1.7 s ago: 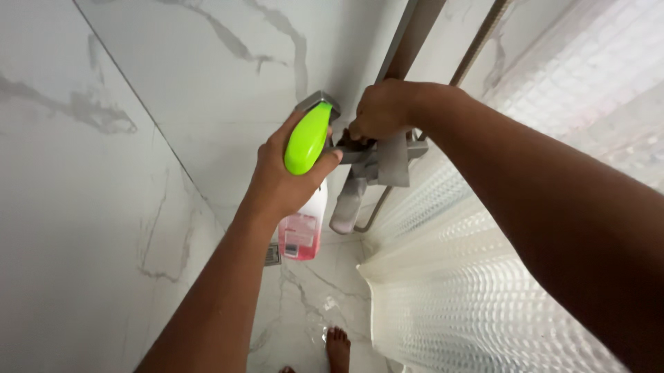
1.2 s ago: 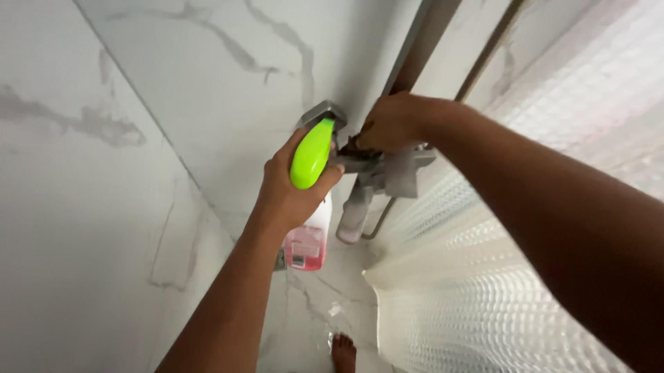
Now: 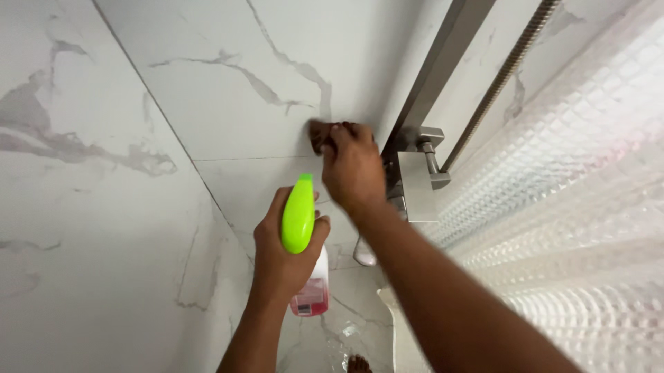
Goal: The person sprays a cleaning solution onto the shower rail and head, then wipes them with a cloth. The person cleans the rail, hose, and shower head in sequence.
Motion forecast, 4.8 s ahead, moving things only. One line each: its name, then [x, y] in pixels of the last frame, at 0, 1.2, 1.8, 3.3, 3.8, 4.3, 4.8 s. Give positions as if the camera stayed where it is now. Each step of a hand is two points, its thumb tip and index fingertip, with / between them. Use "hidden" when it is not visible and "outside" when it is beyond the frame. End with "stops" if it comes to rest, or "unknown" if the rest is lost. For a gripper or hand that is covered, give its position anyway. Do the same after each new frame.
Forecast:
spray bottle with green head and pink liquid: [298, 234] [288, 232] [303, 205] [303, 194] [308, 195] [306, 201] [299, 195]
brown cleaning cloth: [324, 135] [336, 149] [343, 145] [345, 162] [345, 155] [347, 148] [352, 155]
left hand: [325, 221]/[313, 197] [318, 215]/[304, 188] [329, 194]/[315, 167] [331, 184]/[318, 158] [337, 186]/[325, 159] [332, 194]/[324, 158] [325, 183]/[308, 149]
right hand: [329, 148]/[334, 132] [312, 170]/[336, 131] [339, 148]/[370, 138] [332, 166]/[364, 169] [348, 153]/[350, 158] [344, 164]/[344, 125] [335, 204]/[323, 192]

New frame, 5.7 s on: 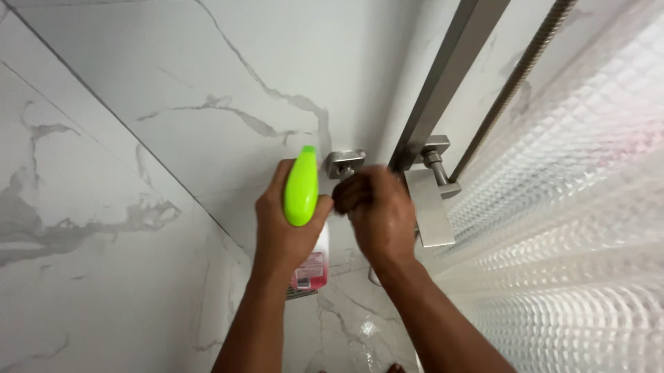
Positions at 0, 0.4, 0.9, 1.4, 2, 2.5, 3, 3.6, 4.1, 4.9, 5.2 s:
spray bottle with green head and pink liquid: [301, 208] [316, 214] [324, 210] [324, 210] [322, 209] [320, 208] [313, 208] [321, 210] [314, 212] [305, 212] [306, 212]
brown cleaning cloth: [351, 193] [347, 156] [349, 154] [342, 150] [363, 150] [360, 140] [351, 153] [347, 149] [347, 175] [351, 170] [343, 170]
left hand: [327, 198]/[308, 167] [342, 209]/[331, 168] [345, 211]/[327, 165] [343, 211]/[324, 164] [341, 206]/[322, 153] [346, 206]/[326, 162] [337, 201]/[326, 169] [341, 209]/[329, 168] [338, 207]/[324, 159] [328, 203]/[310, 162] [331, 205]/[311, 164]
right hand: [356, 192]/[358, 174] [346, 157]/[352, 141] [354, 151]/[367, 150] [354, 155]/[359, 135] [368, 156]/[383, 133] [360, 138]/[354, 146] [331, 147]/[367, 145] [341, 149]/[363, 144] [346, 174]/[349, 160] [349, 183]/[362, 154] [336, 167]/[352, 157]

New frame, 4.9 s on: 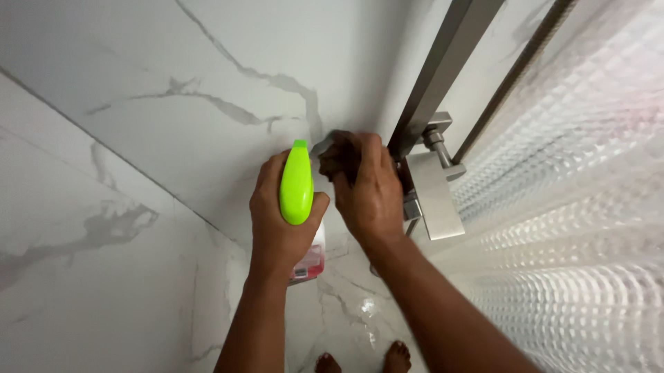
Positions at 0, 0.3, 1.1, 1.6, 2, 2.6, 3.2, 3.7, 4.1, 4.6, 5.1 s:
spray bottle with green head and pink liquid: [296, 205] [296, 205] [296, 210] [325, 206] [349, 207] [327, 225] [321, 228] [326, 230] [335, 225] [346, 227] [344, 225]
brown cleaning cloth: [341, 155] [332, 155] [342, 163] [418, 240] [393, 197] [377, 210] [415, 247] [374, 215] [379, 216] [379, 244] [375, 248]
left hand: [320, 193]/[297, 150] [323, 196]/[298, 153] [320, 201]/[297, 166] [350, 195]/[329, 158] [372, 205]/[353, 164] [354, 215]/[336, 183] [346, 222]/[338, 181] [351, 221]/[342, 186] [360, 215]/[348, 181] [370, 215]/[358, 179] [370, 214]/[356, 183]
right hand: [340, 170]/[353, 137] [324, 152]/[341, 141] [361, 211]/[343, 182] [453, 249]/[430, 231] [384, 190]/[352, 180] [395, 179]/[376, 183] [436, 244]/[423, 228] [354, 257]/[386, 210] [354, 275]/[383, 214] [388, 281]/[388, 228] [381, 290]/[370, 241]

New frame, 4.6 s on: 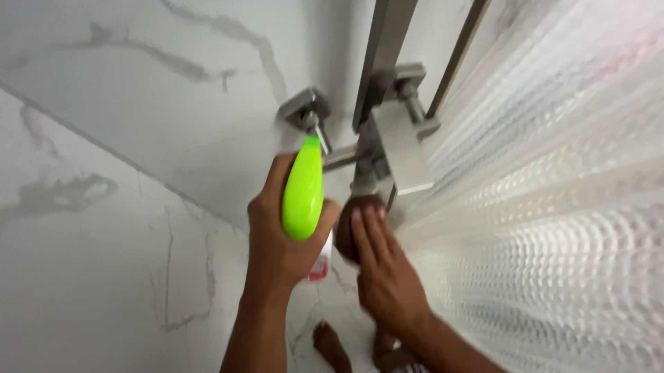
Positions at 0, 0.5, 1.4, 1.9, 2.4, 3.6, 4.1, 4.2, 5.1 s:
spray bottle with green head and pink liquid: [302, 212] [302, 210] [285, 215] [283, 214] [314, 204] [325, 203] [330, 197] [324, 201] [314, 203]
brown cleaning cloth: [355, 223] [350, 228] [351, 240] [352, 246] [349, 216] [383, 196] [397, 199] [399, 213] [363, 158]
left hand: [328, 196]/[311, 158] [330, 195]/[312, 162] [314, 200]/[296, 154] [313, 198]/[295, 151] [341, 197]/[318, 157] [348, 194]/[318, 156] [350, 196]/[322, 156] [349, 193]/[318, 154] [343, 196]/[313, 157]
right hand: [368, 259]/[362, 205] [360, 270]/[344, 221] [375, 193]/[344, 208] [379, 205]/[358, 230] [356, 239]/[343, 214] [411, 161]/[390, 157] [409, 162]/[403, 169] [411, 184]/[407, 190] [345, 209]/[375, 148]

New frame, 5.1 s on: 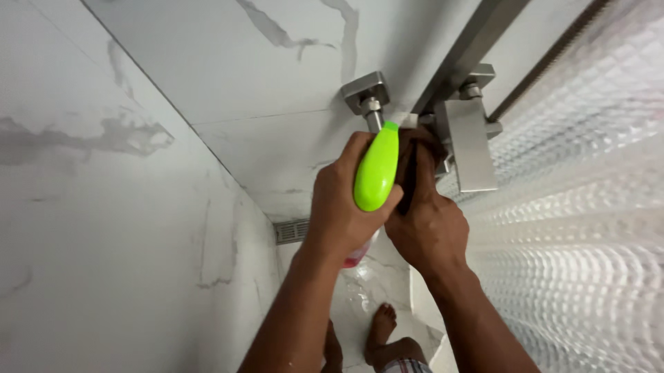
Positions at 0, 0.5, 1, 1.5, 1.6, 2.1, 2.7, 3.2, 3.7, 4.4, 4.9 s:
spray bottle with green head and pink liquid: [372, 191] [365, 197] [367, 200] [365, 202] [368, 203] [367, 202] [331, 204] [325, 203] [353, 201] stops
brown cleaning cloth: [415, 157] [412, 173] [414, 174] [416, 174] [417, 165] [414, 177] [422, 172] [417, 175] [428, 190] [433, 185] [500, 212]
left hand: [402, 189]/[381, 146] [392, 191]/[376, 147] [392, 193]/[376, 150] [392, 194]/[376, 152] [394, 195]/[375, 151] [391, 195]/[374, 147] [356, 196]/[343, 163] [355, 192]/[341, 152] [381, 191]/[365, 155] [382, 194]/[366, 158] [386, 192]/[371, 156]
right hand: [387, 204]/[429, 150] [401, 215]/[423, 166] [395, 209]/[420, 169] [391, 205]/[424, 158] [383, 198]/[419, 149] [383, 208]/[420, 173] [397, 179]/[397, 172] [400, 180]/[403, 168] [442, 172]/[429, 185] [458, 170]/[422, 165] [510, 199]/[494, 188]

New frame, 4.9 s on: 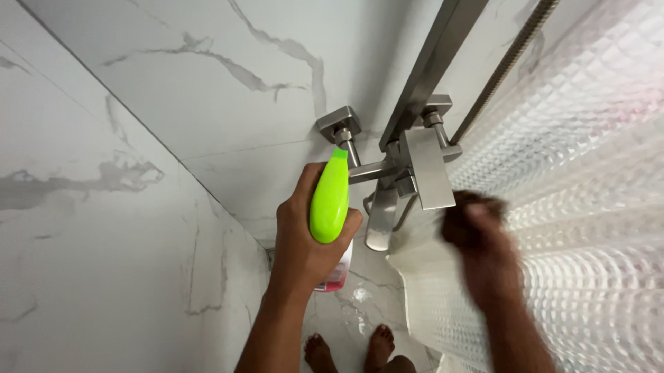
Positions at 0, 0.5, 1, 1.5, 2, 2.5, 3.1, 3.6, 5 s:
spray bottle with green head and pink liquid: [328, 221] [328, 223] [340, 211] stops
brown cleaning cloth: [467, 218] [410, 172] [426, 190] [445, 262] [417, 215] [422, 215] [412, 235] [405, 214] [382, 272]
left hand: [354, 209]/[337, 178] [371, 205]/[352, 169] [368, 202]/[352, 169] [369, 206]/[355, 163] [371, 209]/[354, 167] [369, 209]/[355, 170] [371, 208]/[360, 174] [371, 209]/[364, 174] [370, 214]/[362, 180]
right hand: [473, 205]/[461, 196] [405, 209]/[417, 146] [440, 233]/[447, 183] [476, 237]/[474, 217] [462, 173]/[434, 166] [427, 176]/[413, 170] [433, 192]/[413, 194] [443, 159]/[402, 170] [393, 282]/[377, 260]

